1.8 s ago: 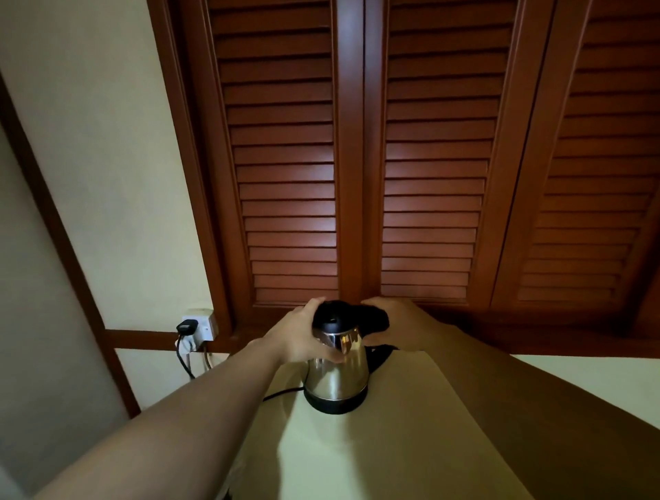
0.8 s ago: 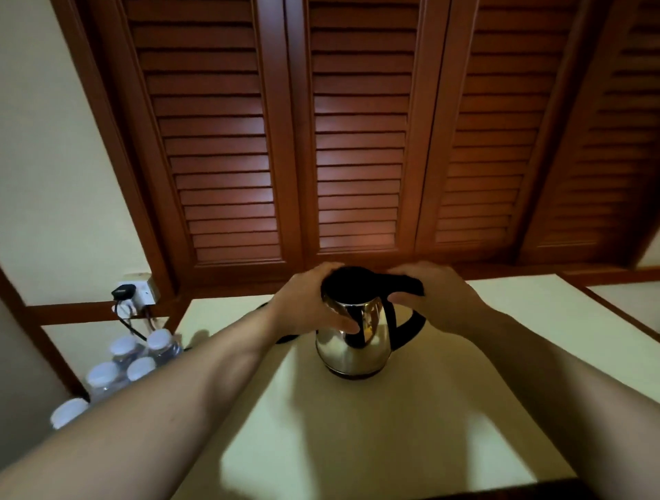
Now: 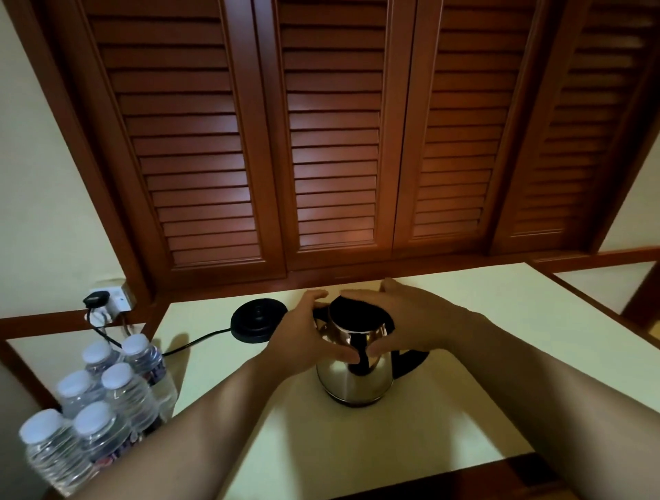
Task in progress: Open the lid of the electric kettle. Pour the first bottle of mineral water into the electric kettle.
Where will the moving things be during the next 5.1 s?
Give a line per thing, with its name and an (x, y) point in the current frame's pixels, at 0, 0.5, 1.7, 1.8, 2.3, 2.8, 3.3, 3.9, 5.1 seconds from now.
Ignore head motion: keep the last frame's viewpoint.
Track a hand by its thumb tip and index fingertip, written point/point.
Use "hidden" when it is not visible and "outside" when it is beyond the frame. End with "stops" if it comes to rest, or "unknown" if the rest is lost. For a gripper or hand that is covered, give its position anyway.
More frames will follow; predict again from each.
steel electric kettle with hinged lid: (356, 359) (363, 339) (366, 322) stops
water bottle with blue label: (107, 445) (107, 445) (107, 445) (114, 450) (164, 420) (286, 395) (312, 400) (313, 400) (312, 344)
white bottle cap: (93, 418) (93, 418) (93, 418) (90, 417) (151, 391) (280, 361) (309, 367) (310, 366) hidden
left hand: (357, 360)/(331, 291) (359, 341)/(343, 294) (194, 460)/(164, 452) (167, 456)/(120, 461) (180, 432)/(139, 427) (294, 410)/(277, 390) (323, 419)/(311, 401) (321, 422)/(307, 403) (331, 362)/(314, 340)
right hand: (367, 350)/(344, 289) (404, 328)/(402, 265) (261, 464)/(259, 404) (264, 463)/(259, 405) (277, 452)/(283, 401) (308, 386)/(313, 358) (293, 374)/(317, 370) (295, 381)/(308, 367) (389, 404)/(397, 358)

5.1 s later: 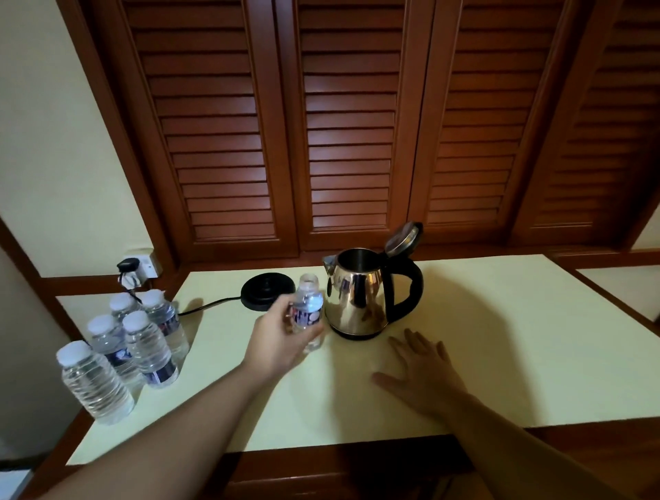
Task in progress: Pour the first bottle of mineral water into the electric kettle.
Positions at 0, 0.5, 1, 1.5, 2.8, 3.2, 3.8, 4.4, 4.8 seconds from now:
water bottle with blue label: (307, 311) (317, 243) (318, 235) (316, 228) (321, 230) (330, 228) (303, 250) (300, 334) (320, 346)
white bottle cap: hidden hidden hidden hidden hidden hidden hidden (344, 324) (361, 345)
left hand: (323, 328)/(308, 307) (321, 261)/(318, 230) (315, 250)/(317, 224) (313, 244)/(320, 210) (316, 245)/(333, 213) (322, 240)/(344, 211) (310, 270)/(303, 239) (308, 355)/(305, 311) (325, 367)/(334, 321)
right hand: (376, 372)/(391, 333) (376, 372)/(391, 334) (376, 372)/(391, 333) (376, 373)/(392, 333) (376, 372)/(392, 332) (376, 372)/(392, 332) (368, 369)/(380, 350) (341, 329)/(340, 317) (365, 355)/(360, 330)

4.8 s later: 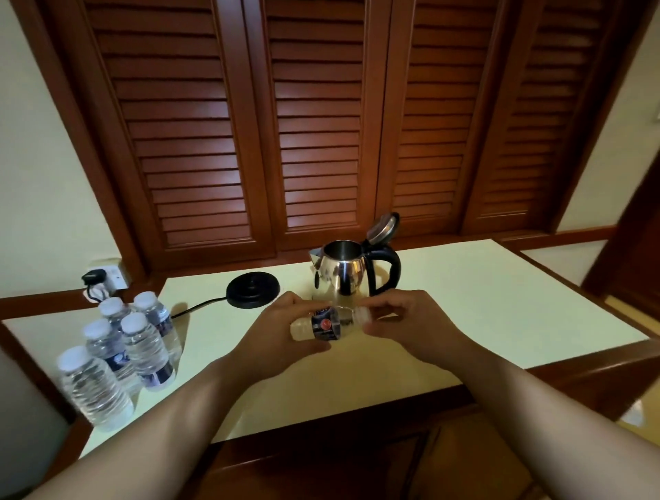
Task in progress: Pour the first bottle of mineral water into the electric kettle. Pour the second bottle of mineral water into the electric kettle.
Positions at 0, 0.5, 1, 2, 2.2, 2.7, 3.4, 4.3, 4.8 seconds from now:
water bottle with blue label: (323, 324) (381, 320) (460, 301) (581, 272) (584, 273) (576, 285) stops
clear unlabelled water bottle: (96, 392) (96, 392) (96, 392) (96, 392) (96, 392) (96, 392) (96, 392) (92, 390) (175, 379)
white bottle cap: (362, 315) (426, 315) (508, 292) (600, 245) (601, 247) hidden hidden hidden hidden
white bottle cap: (73, 358) (73, 358) (73, 358) (73, 358) (73, 358) (73, 358) (73, 358) (71, 361) (160, 347)
left hand: (328, 343)/(331, 302) (392, 339)/(395, 299) (493, 319)/(489, 289) (511, 323)/(482, 298) (510, 324)/(483, 299) (502, 317)/(476, 293) (346, 357)/(328, 329) (131, 398)/(60, 413) (202, 385)/(177, 374)
right hand: (364, 325)/(358, 305) (424, 312)/(424, 313) (511, 296)/(506, 287) (592, 248)/(601, 249) (598, 250)/(603, 251) (574, 250)/(584, 228) (367, 363)/(363, 328) (304, 394)/(301, 359) (309, 385)/(308, 348)

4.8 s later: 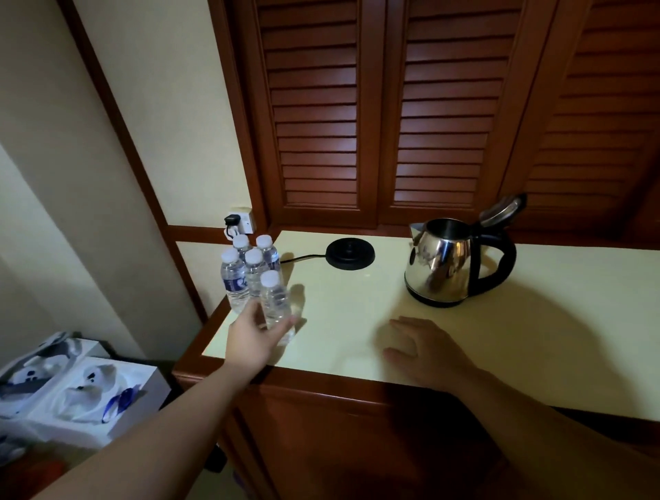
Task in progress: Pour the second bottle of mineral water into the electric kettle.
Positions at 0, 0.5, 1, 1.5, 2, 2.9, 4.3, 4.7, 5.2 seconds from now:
clear unlabelled water bottle: (276, 307) (362, 309) (361, 311) (367, 307) (387, 289) (408, 224) (412, 195) stops
white bottle cap: (269, 278) (363, 281) (362, 278) (369, 270) (454, 302) hidden hidden hidden hidden
left hand: (295, 320)/(278, 305) (379, 338)/(364, 319) (379, 338)/(370, 318) (384, 336)/(372, 317) (399, 316)/(384, 290) (413, 240)/(404, 219) (403, 213)/(415, 181) (403, 211)/(418, 181) (401, 213)/(421, 186)
right hand: (386, 350)/(391, 317) (363, 285)/(376, 283) (365, 285)/(360, 275) (372, 277)/(364, 265) (448, 305)/(446, 299) (452, 331)/(467, 302) stops

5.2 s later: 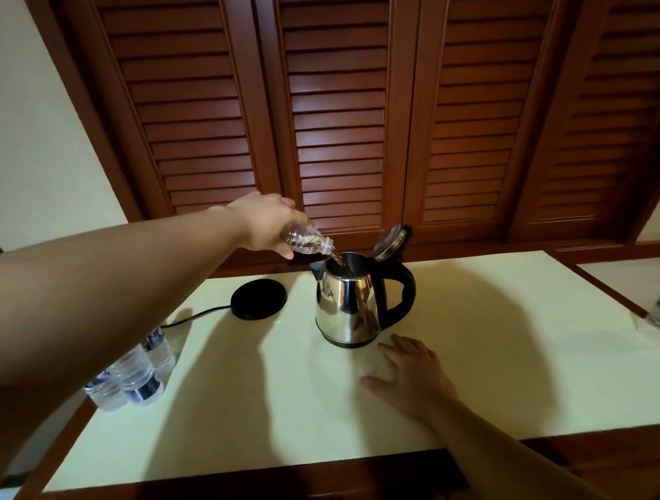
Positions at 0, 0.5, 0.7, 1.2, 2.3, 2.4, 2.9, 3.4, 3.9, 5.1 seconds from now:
clear unlabelled water bottle: (300, 238) (312, 243) (313, 242) (304, 239) (324, 375) (338, 375) (467, 372) (583, 367) (629, 362) outside
white bottle cap: hidden hidden hidden hidden (364, 362) (379, 366) (505, 369) (605, 361) outside outside
left hand: (293, 257)/(313, 224) (309, 260)/(330, 236) (309, 255)/(330, 234) (309, 258)/(305, 224) (337, 392)/(344, 342) (347, 394)/(358, 342) (466, 395)/(467, 335) (581, 394)/(584, 345) (597, 383)/(577, 328) (540, 379)/(513, 346)
right hand: (364, 376)/(379, 339) (364, 377)/(379, 339) (364, 376)/(379, 339) (364, 374)/(380, 338) (363, 367)/(363, 353) (378, 374)/(373, 357) (509, 352)/(505, 376) (606, 360)/(602, 358) (659, 348)/outside outside

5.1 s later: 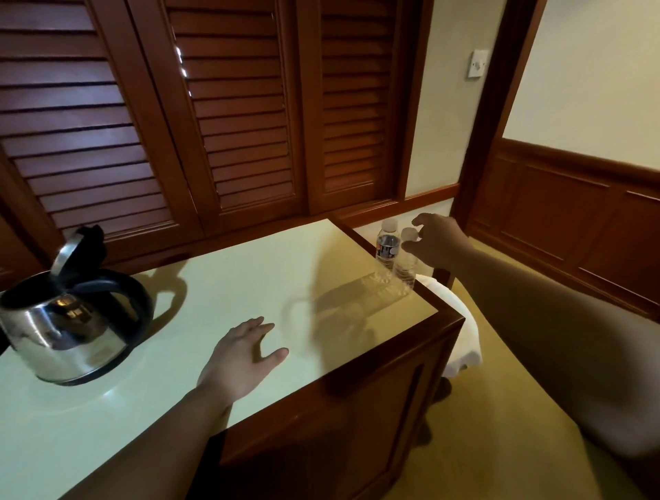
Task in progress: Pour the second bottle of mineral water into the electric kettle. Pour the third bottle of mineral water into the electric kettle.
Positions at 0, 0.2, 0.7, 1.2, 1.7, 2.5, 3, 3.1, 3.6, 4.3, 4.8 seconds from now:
white bottle cap: outside outside outside outside outside outside outside outside outside outside (35, 402)
left hand: (283, 346)/(271, 320) (285, 348)/(274, 323) (196, 371)/(179, 336) outside outside outside outside outside outside outside outside
right hand: (401, 244)/(413, 223) (395, 251)/(411, 224) (249, 341)/(255, 312) (30, 467)/(34, 418) outside outside outside outside outside outside (61, 397)/(71, 385)

